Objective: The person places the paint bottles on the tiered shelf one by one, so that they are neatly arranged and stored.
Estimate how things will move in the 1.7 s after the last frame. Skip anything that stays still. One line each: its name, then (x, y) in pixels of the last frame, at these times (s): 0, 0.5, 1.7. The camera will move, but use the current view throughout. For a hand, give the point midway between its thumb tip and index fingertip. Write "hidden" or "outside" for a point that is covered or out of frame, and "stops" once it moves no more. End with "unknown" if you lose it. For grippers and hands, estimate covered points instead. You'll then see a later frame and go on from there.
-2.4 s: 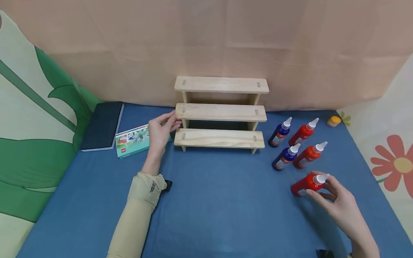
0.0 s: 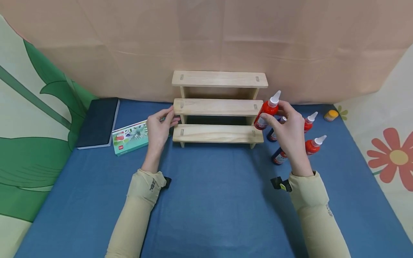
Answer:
red paint bottle: (267, 113) (266, 101) (262, 94)
right hand: (264, 106) (264, 93) (260, 86)

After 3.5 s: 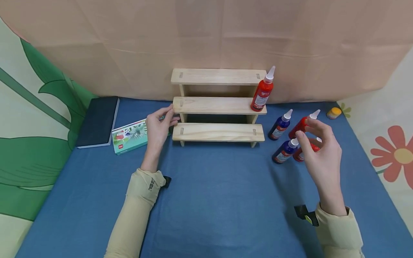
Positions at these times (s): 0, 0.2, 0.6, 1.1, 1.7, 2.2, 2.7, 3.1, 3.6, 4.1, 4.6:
blue paint bottle: (285, 151) (285, 151) (285, 151) (285, 152) (285, 152) (285, 151) (285, 151) (283, 150) (278, 142) (273, 135) (266, 131)
right hand: (301, 124) (300, 130) (292, 139) (286, 145) (285, 146) (285, 146) (284, 146) (282, 143) (277, 136) (272, 129) (264, 123)

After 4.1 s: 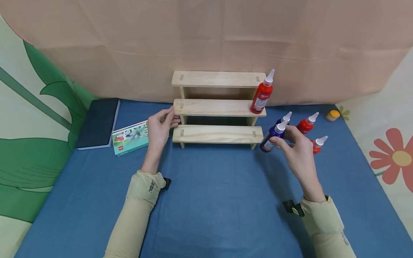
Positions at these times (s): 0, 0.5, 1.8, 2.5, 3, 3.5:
blue paint bottle: (273, 137) (265, 132) (248, 118) (237, 108) (229, 99) (224, 95)
right hand: (272, 131) (264, 125) (247, 111) (236, 100) (227, 91) (222, 86)

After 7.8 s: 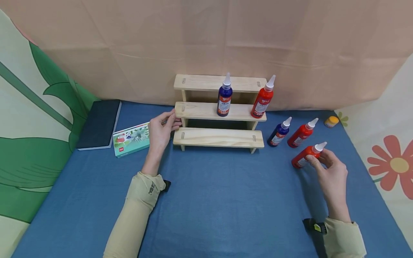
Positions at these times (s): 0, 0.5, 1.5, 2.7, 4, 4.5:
orange-red paint bottle: (307, 156) (306, 156) (288, 148) (258, 140) (221, 122) (207, 115)
right hand: (310, 150) (309, 150) (290, 142) (260, 133) (218, 115) (205, 107)

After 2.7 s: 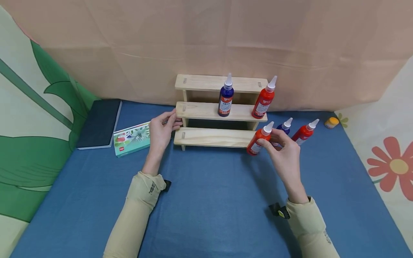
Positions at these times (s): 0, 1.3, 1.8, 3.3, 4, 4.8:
orange-red paint bottle: (259, 140) (222, 123) (209, 115) (185, 99) stops
right hand: (261, 133) (219, 115) (206, 108) (181, 91) (179, 92) (191, 105)

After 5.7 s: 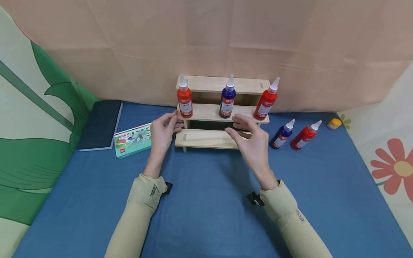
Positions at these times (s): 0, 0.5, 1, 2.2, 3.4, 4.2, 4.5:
right hand: (228, 122) (253, 125) (274, 125) (294, 125) (284, 129) stops

